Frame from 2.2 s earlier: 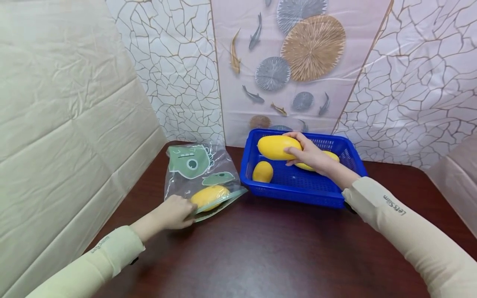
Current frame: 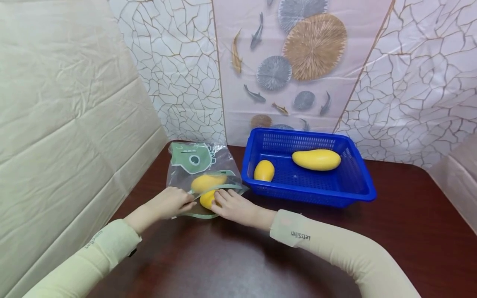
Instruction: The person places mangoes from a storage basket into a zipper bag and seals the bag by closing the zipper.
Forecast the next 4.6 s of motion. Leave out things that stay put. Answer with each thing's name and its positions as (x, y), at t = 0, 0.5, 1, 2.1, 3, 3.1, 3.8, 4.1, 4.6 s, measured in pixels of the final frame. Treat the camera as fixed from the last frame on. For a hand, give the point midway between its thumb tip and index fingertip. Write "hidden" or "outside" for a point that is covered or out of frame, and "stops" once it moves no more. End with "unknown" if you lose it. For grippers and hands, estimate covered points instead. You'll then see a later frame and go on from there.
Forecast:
yellow mango: (212, 199) (208, 197) (206, 187) (209, 190) stops
yellow mango: (209, 183) (209, 180) (211, 171) stops
left hand: (195, 205) (195, 205) (193, 205) (193, 210) (198, 211) (199, 211) (213, 201) (227, 196) (237, 185)
right hand: (222, 202) (216, 206) (211, 196) (218, 218) (241, 220) (243, 217) (264, 194) (273, 187) (286, 177)

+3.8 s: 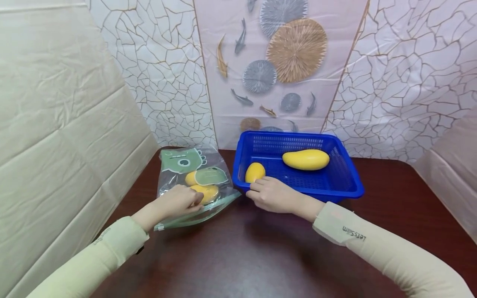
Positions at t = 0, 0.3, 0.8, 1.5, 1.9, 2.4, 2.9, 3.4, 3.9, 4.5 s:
left hand: (204, 206) (218, 200) (228, 189) (242, 171) (258, 169) stops
right hand: (254, 196) (263, 188) (275, 178) (284, 171) (285, 166) (284, 162) (281, 159) (273, 156) (265, 166) (262, 174)

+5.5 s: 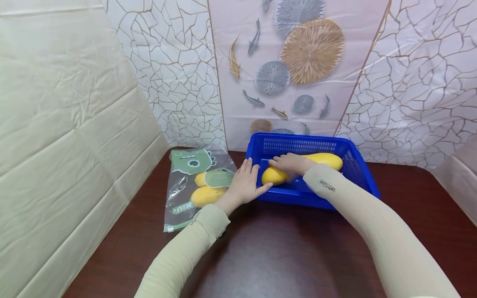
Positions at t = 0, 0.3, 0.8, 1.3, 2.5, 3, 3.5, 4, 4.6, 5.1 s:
yellow mango: (276, 175) (279, 171) (284, 164) (291, 159) (293, 154) (293, 157) (292, 160) (288, 170) (283, 183) (279, 187)
right hand: (282, 173) (287, 171) (288, 164) (291, 159) (292, 155) (294, 157) (294, 159) (291, 170) (286, 175) (284, 177)

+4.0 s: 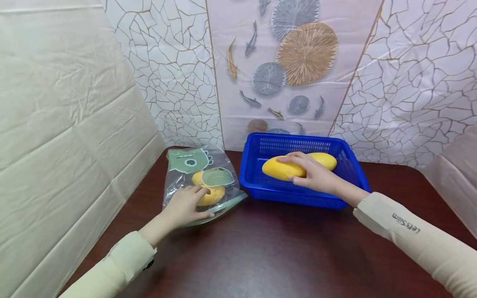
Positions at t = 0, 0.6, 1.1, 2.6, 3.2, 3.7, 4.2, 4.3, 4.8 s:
yellow mango: (207, 195) (207, 195) (207, 195) (207, 195) (207, 195) (207, 192) (207, 191) (206, 192) (204, 186)
yellow mango: (284, 168) (279, 180) (275, 184) (232, 216) (219, 211) (215, 208) (217, 208) (216, 208) (214, 201)
left hand: (216, 203) (201, 216) (191, 222) (190, 205) (190, 205) (192, 207) (191, 212) stops
right hand: (287, 168) (282, 173) (280, 175) (238, 215) (224, 214) (222, 214) (222, 217) (220, 217) (217, 211)

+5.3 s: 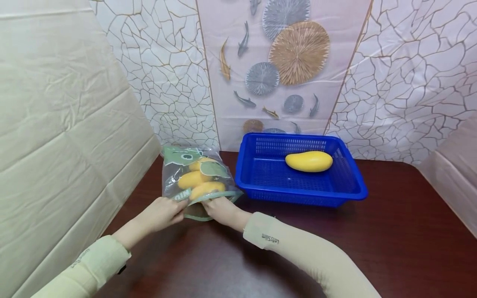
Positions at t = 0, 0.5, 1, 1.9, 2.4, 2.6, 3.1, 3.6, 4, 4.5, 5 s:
left hand: (189, 209) (187, 210) (181, 218) (184, 224) (194, 213) (198, 209) (220, 194) (255, 182) (274, 174) stops
right hand: (211, 199) (215, 204) (233, 213) (247, 207) (264, 211) (272, 210) (288, 203) (298, 198) (299, 196) (297, 187) (299, 170)

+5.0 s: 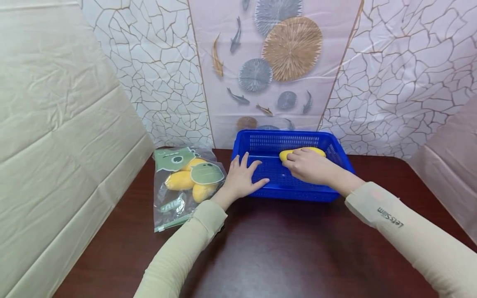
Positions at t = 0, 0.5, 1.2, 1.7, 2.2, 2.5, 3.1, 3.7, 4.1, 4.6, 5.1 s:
yellow mango: (303, 156) (303, 156) (303, 156) (299, 157) (299, 160) (300, 161) (304, 151) (306, 142) (302, 133) (301, 132) (299, 139)
right hand: (293, 167) (300, 143) (307, 148) (310, 155) (310, 159) (310, 160) (311, 151) (312, 140) (309, 130) (309, 128) (308, 139)

